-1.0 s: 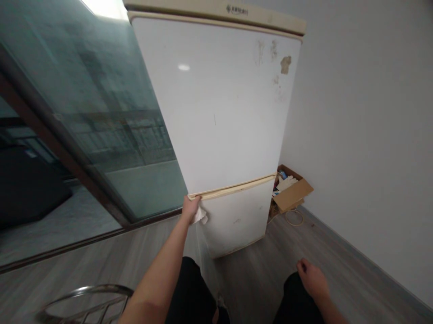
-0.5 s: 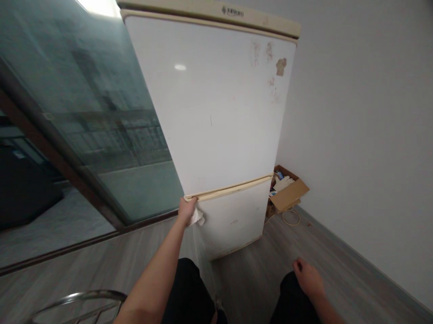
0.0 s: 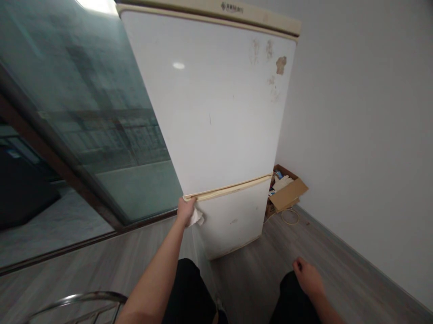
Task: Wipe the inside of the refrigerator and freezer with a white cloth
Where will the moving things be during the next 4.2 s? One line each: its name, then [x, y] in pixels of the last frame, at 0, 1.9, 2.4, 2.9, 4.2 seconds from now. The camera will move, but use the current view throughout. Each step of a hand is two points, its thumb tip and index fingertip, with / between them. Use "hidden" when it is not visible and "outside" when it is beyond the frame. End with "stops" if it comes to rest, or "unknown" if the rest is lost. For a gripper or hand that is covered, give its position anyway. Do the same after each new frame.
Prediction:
white cloth: [196, 217] hidden hidden [183, 213] [183, 193]
small white freezer door: [234, 221] hidden [310, 240] stops

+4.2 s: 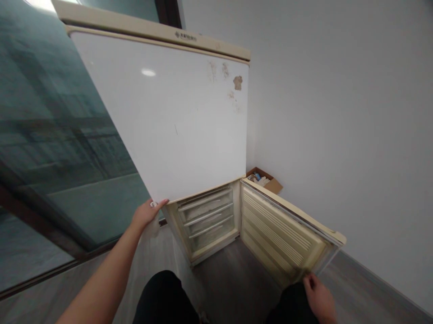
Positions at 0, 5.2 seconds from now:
large white refrigerator door: [184, 121] [242, 154]
right hand: [306, 276]/[304, 281] [128, 5]/[150, 25]

